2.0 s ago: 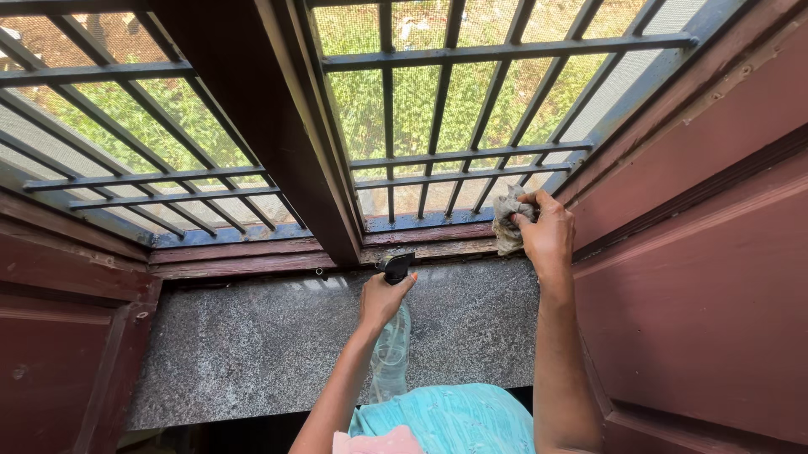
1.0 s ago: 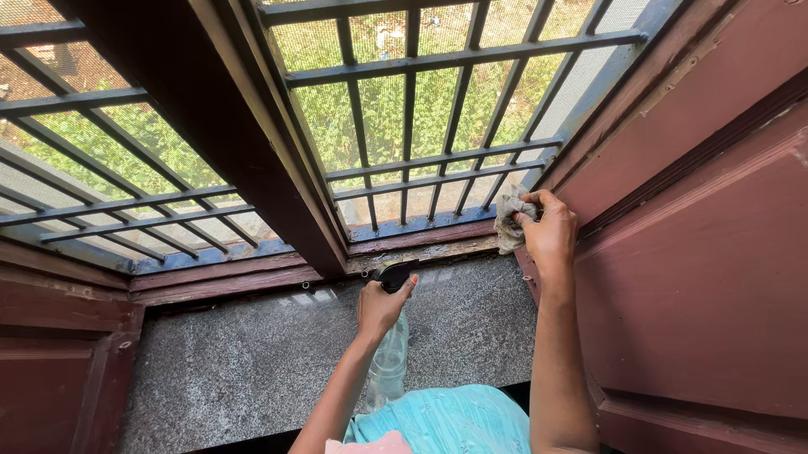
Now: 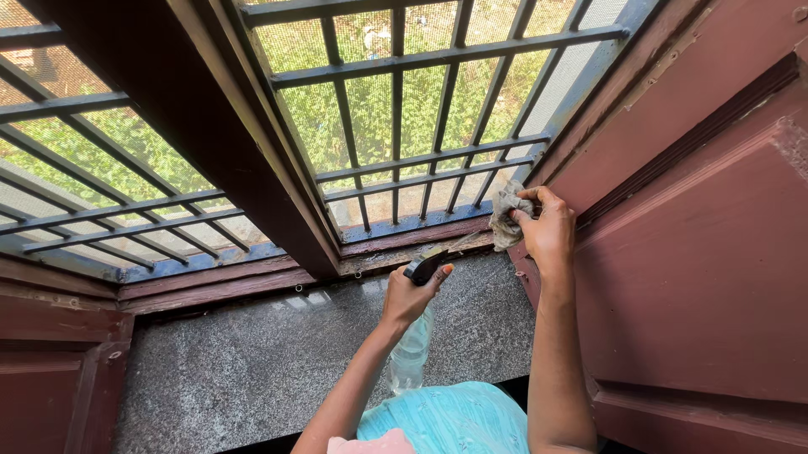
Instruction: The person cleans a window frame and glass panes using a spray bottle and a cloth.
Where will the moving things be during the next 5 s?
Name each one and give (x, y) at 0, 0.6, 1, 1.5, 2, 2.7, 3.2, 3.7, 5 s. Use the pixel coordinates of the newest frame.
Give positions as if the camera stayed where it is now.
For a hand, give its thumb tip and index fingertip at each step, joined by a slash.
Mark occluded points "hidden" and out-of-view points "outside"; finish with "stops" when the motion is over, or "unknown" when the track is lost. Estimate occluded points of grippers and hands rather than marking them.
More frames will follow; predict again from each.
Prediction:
clear spray bottle with black nozzle: (415, 330) (353, 311) (342, 303) stops
grey cleaning cloth: (508, 214) (467, 221) (400, 218) (403, 223) (372, 220) (359, 245) (346, 223) (364, 251) (437, 219)
left hand: (451, 270)/(435, 289) (355, 263)/(347, 268) (344, 250)/(338, 250) (343, 253)/(338, 248) (337, 254)/(334, 249) (337, 255)/(334, 248) (337, 254)/(335, 253) (335, 254)/(332, 247) (341, 249)/(337, 246)
right hand: (513, 211)/(522, 195) (474, 215)/(475, 197) (398, 220)/(401, 200) (402, 240)/(401, 221) (355, 244)/(370, 207) (356, 261)/(347, 244) (346, 252)/(338, 236) (353, 277)/(340, 259) (446, 213)/(443, 200)

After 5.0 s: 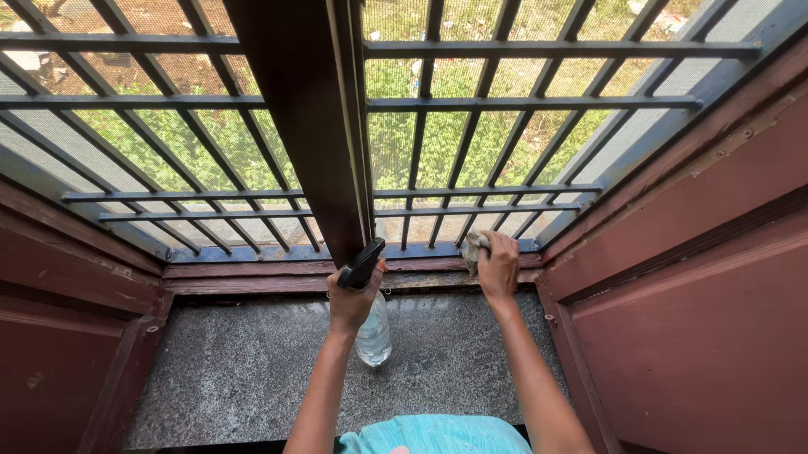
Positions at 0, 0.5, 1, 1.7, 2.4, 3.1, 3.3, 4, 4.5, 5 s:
grey cleaning cloth: (475, 250) (470, 245) (504, 249) (527, 247) (524, 255) (461, 260) (397, 264) (442, 268) (536, 271) (438, 278)
right hand: (485, 246)/(484, 233) (470, 262)/(468, 243) (505, 254)/(498, 235) (521, 251)/(520, 249) (514, 266)/(521, 258) (445, 274)/(441, 263) (395, 292)/(383, 273) (448, 289)/(440, 278) (513, 276)/(531, 266) (421, 304)/(419, 276)

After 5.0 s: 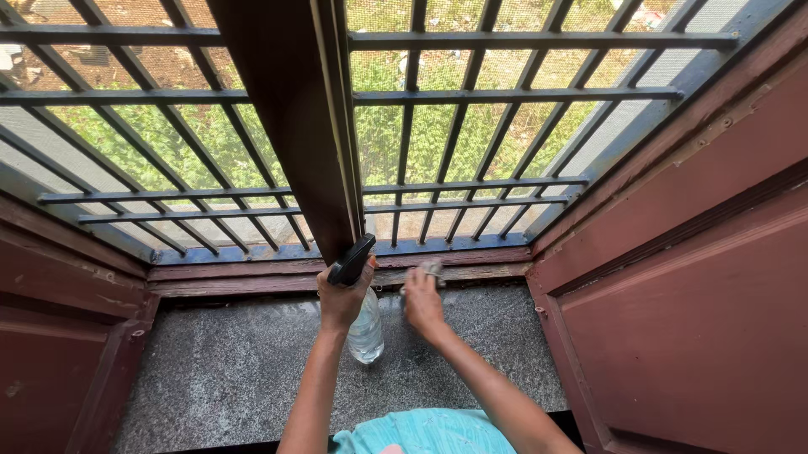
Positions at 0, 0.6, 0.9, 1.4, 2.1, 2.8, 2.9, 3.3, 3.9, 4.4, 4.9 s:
clear spray bottle with black nozzle: (365, 315) (360, 316) (360, 316) (362, 316) (367, 314) (374, 315) (382, 315) (418, 340) (485, 265) (479, 241) (511, 198)
grey cleaning cloth: (429, 271) (413, 290) (404, 300) (484, 282) (483, 250) (477, 265) (476, 273) (504, 291) (492, 316) (472, 322) (467, 288)
left hand: (375, 263)/(373, 256) (370, 264)/(367, 256) (372, 263)/(369, 256) (371, 264)/(370, 257) (375, 264)/(374, 258) (391, 264)/(386, 260) (403, 263)/(396, 265) (463, 286)/(456, 274) (563, 204)/(547, 198) (576, 169)/(560, 165) (663, 94)/(651, 83)
right hand: (414, 298)/(411, 270) (368, 304)/(355, 293) (413, 311)/(401, 305) (491, 290)/(492, 285) (514, 242)/(510, 232) (474, 274)/(472, 260) (487, 280)/(484, 270) (516, 298)/(511, 290) (489, 317)/(494, 312) (464, 325)/(472, 317) (466, 303)/(472, 284)

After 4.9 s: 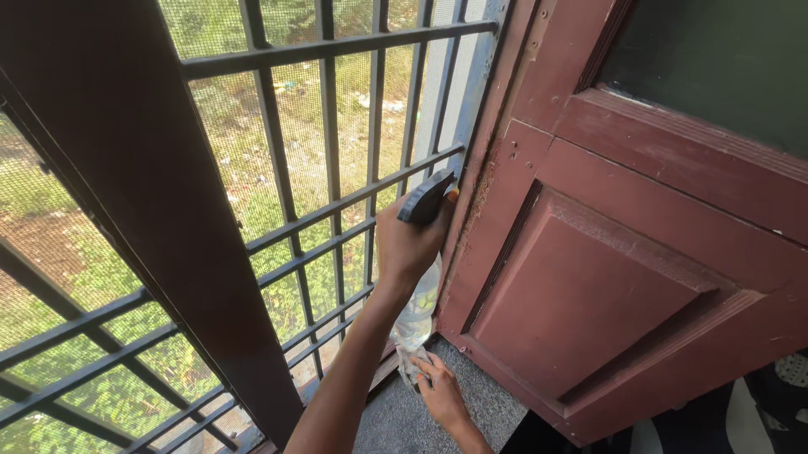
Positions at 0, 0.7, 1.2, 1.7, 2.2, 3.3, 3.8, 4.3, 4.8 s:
clear spray bottle with black nozzle: (418, 288) (401, 305) (379, 297) (375, 261) (372, 259) (371, 263) stops
grey cleaning cloth: (412, 363) (458, 187) (519, 14) (502, 91) (483, 139) (463, 189) (455, 227) (450, 252) (444, 270)
left hand: (454, 195)/(443, 189) (431, 232)/(421, 235) (403, 240)/(394, 245) (393, 231)/(386, 237) (391, 227)/(385, 234) (384, 234)/(382, 234) (386, 235)/(382, 236) stops
right hand: (419, 376)/(412, 357) (475, 211)/(474, 177) (493, 46)/(504, 6) (482, 120)/(491, 90) (471, 164)/(475, 141) (453, 211)/(458, 191) (444, 247)/(451, 229) (440, 271)/(445, 255) (436, 290)/(439, 271)

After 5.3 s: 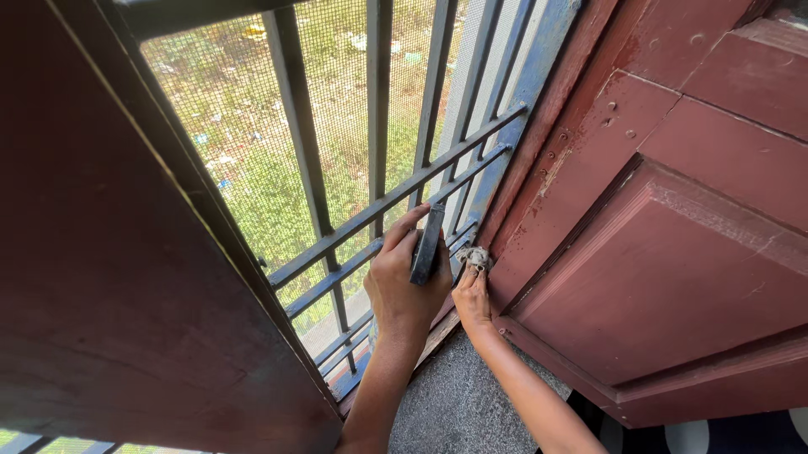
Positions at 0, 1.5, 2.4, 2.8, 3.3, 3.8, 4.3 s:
clear spray bottle with black nozzle: (420, 277) (421, 278) (423, 277) (420, 279) (417, 282) (445, 313) (514, 82)
grey cleaning cloth: (475, 259) (526, 208) (478, 302) (483, 290) (508, 228) (545, 137) outside
left hand: (438, 242)/(430, 243) (439, 239)/(436, 251) (442, 239)/(439, 242) (437, 242)/(433, 250) (432, 247)/(427, 258) (479, 213)/(470, 226) outside
right hand: (470, 281)/(472, 260) (541, 209)/(539, 175) (482, 310)/(474, 286) (478, 297)/(473, 281) unknown

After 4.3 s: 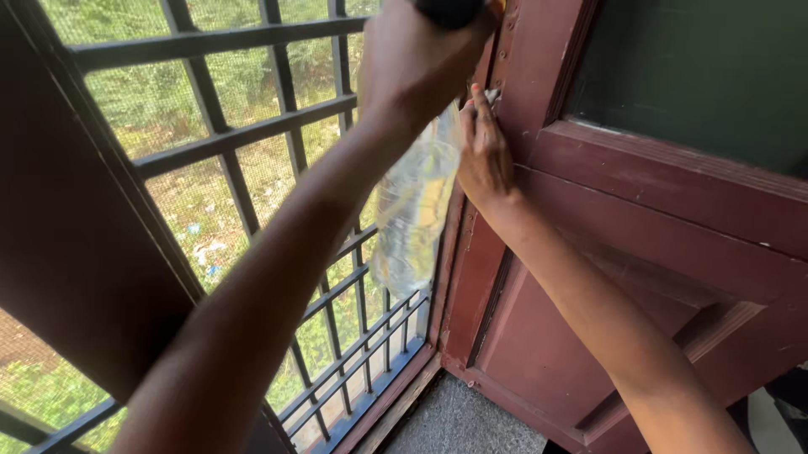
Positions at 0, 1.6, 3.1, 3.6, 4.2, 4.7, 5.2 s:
clear spray bottle with black nozzle: (417, 170) (375, 170) (360, 167) (359, 174) (363, 177) (364, 178) (357, 182)
grey cleaning cloth: (490, 97) hidden hidden (546, 47) (559, 112) (684, 132) outside
left hand: (490, 3)/(458, 21) (398, 7)/(393, 8) (377, 1)/(377, 12) (386, 1)/(377, 19) outside/(376, 13) outside/(373, 13) outside/(360, 9)
right hand: (472, 135)/(472, 105) (487, 17)/(499, 11) (532, 1)/outside (508, 87)/(503, 51) (528, 137)/(525, 122) (666, 165)/(650, 152) outside

